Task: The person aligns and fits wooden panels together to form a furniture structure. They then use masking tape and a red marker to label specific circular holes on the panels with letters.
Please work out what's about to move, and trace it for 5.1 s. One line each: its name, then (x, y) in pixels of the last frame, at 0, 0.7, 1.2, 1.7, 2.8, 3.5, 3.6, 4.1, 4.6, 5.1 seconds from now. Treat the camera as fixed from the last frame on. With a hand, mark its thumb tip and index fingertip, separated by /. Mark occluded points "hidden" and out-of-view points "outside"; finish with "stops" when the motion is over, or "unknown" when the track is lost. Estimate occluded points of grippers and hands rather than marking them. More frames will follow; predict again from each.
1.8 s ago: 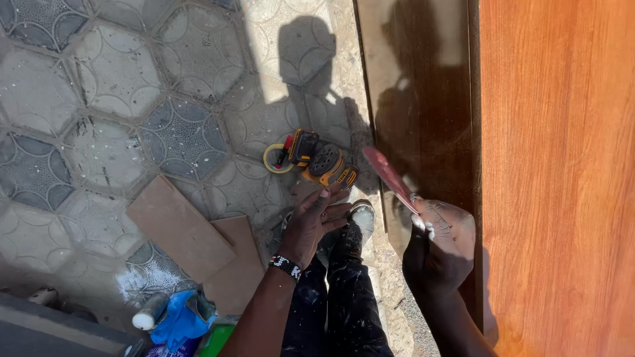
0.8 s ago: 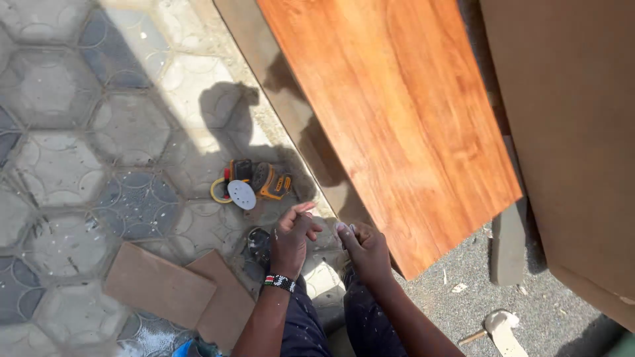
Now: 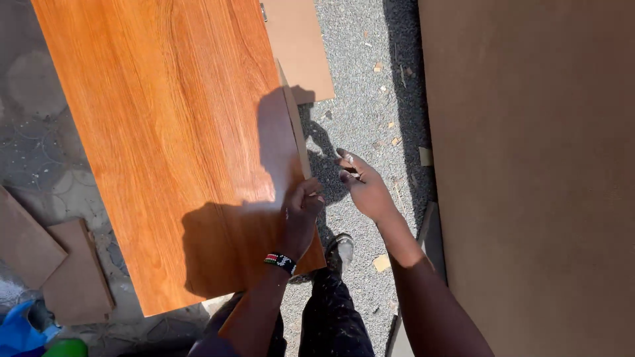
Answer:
large square MDF door panel: (294, 121) (289, 108) (327, 116) (362, 64) (145, 58) (161, 45) (161, 45) (165, 56) (164, 50) (161, 16)
left hand: (322, 197)/(319, 182) (312, 147)/(317, 154) (360, 142)/(364, 155) (338, 86)/(340, 107) (304, 87)/(310, 80) (303, 5)/(296, 10) (267, 18)/(259, 23) (233, 127)/(244, 171) (281, 143)/(270, 136) (236, 102)/(243, 109)
right hand: (344, 169)/(340, 148) (281, 105)/(282, 74) (332, 107)/(335, 86) (397, 76)/(409, 62) (248, 62)/(276, 67) outside (291, 3)/(282, 7) (258, 97)/(267, 102) (232, 101)/(274, 88) (252, 68)/(267, 64)

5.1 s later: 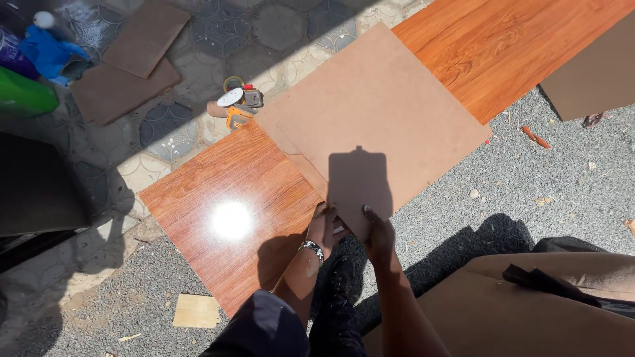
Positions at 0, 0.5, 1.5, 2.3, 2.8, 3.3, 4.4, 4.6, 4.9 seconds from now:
large square MDF door panel: (372, 134) (421, 62) (289, 137) (302, 137) (247, 142) stops
narrow MDF door panel: (395, 201) (395, 201) (395, 201) (395, 201) (395, 201) (395, 201) (384, 198) (385, 190) (399, 194)
left hand: (339, 200)/(333, 199) (377, 129)/(363, 150) (273, 201)/(265, 209) (288, 233)/(284, 242) (285, 241)/(283, 245) (350, 261)/(355, 260) (329, 204)/(328, 212) (337, 198)/(336, 209) (368, 208)/(362, 222)
right hand: (365, 203)/(370, 206) (439, 120)/(444, 110) (275, 243)/(285, 223) (317, 235)/(316, 226) (312, 237)/(312, 226) (376, 242)/(376, 242) (381, 209)/(379, 211) (381, 205)/(378, 206) (399, 208)/(398, 211)

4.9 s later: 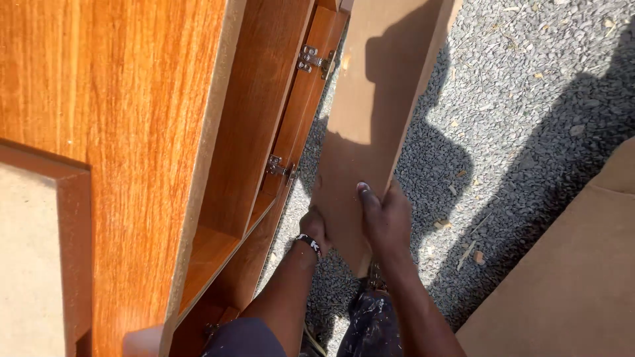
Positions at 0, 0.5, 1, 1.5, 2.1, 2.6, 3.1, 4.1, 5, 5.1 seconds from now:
narrow MDF door panel: (377, 124) outside outside outside outside stops
left hand: (320, 199)/(333, 218) (469, 286)/(477, 149) outside unknown
right hand: (360, 186)/(370, 182) outside outside outside outside outside outside unknown

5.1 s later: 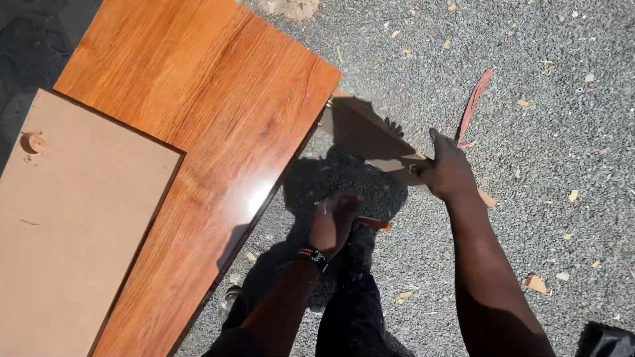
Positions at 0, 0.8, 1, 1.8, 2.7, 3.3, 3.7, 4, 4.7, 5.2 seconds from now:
large square MDF door panel: (397, 149) (302, 202) (362, 189) (499, 82) (305, 76) (271, 107) (258, 127) (262, 121) (293, 112) (332, 104)
left hand: (363, 200)/(363, 195) (351, 181)/(344, 180) (416, 199)/(394, 181) (324, 107)/(309, 134) (224, 140)/(166, 102) (190, 52)/(162, 68) outside/(84, 13) outside/(81, 8) outside/(73, 21) (4, 10)/(29, 25)
right hand: (419, 170)/(432, 128) (293, 228)/(316, 217) (373, 241)/(378, 235) outside outside (220, 92)/(196, 30) outside outside (93, 10)/(105, 9) outside

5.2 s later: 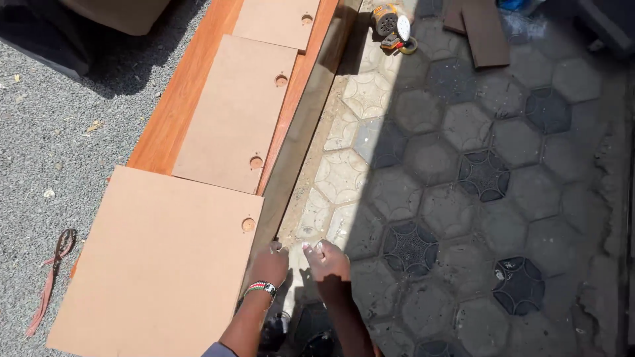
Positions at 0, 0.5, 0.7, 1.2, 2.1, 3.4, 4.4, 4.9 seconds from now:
round sanding disc: (404, 28) (404, 28) (404, 28) (404, 28) (417, 41) (421, 26) stops
yellow masking tape roll: (409, 46) (409, 46) (409, 46) (409, 46) (413, 42) (443, 13) (441, 4) (440, 4)
red-capped marker: (395, 50) (395, 50) (395, 50) (395, 50) (423, 47) (458, 3) outside outside
left hand: (282, 250)/(283, 248) (353, 93)/(358, 94) (405, 51)/(407, 49) (444, 13)/(440, 15) (427, 38)/(424, 46) (439, 22)/(427, 23) (451, 13)/(446, 19) (450, 15)/(445, 16)
right hand: (304, 244)/(320, 260) (367, 106)/(363, 96) (421, 62)/(419, 53) (463, 12)/(460, 18) (422, 53)/(420, 56) (455, 22)/(449, 32) (452, 11)/(450, 11) (454, 18)/(452, 18)

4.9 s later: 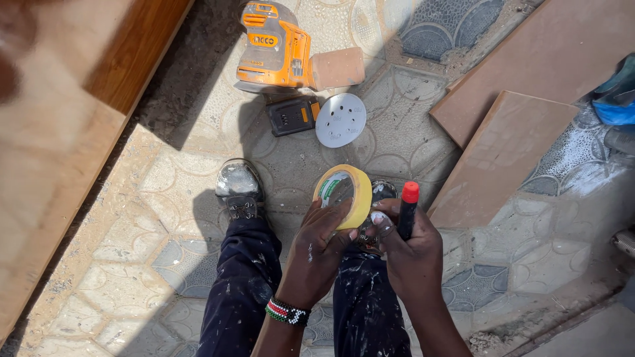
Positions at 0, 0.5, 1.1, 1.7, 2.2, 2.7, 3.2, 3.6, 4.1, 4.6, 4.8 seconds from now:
yellow masking tape roll: (342, 197) (340, 192) (339, 193) (336, 196) (340, 216) (340, 209) (374, 233) hidden hidden hidden hidden
red-capped marker: (407, 210) (397, 222) (385, 217) (390, 213) (395, 212) (394, 197) (439, 260) hidden hidden hidden hidden
left hand: (354, 229)/(357, 201) (355, 227)/(360, 202) (351, 228)/(358, 207) (352, 228)/(352, 200) (360, 229)/(351, 203) (352, 224)/(354, 200) (384, 231)/(388, 205) unknown
right hand: (374, 217)/(379, 203) (378, 214)/(377, 209) (369, 221)/(376, 209) (365, 218)/(369, 199) (380, 219)/(380, 220) (365, 221)/(378, 198) (395, 236)/(398, 216) unknown

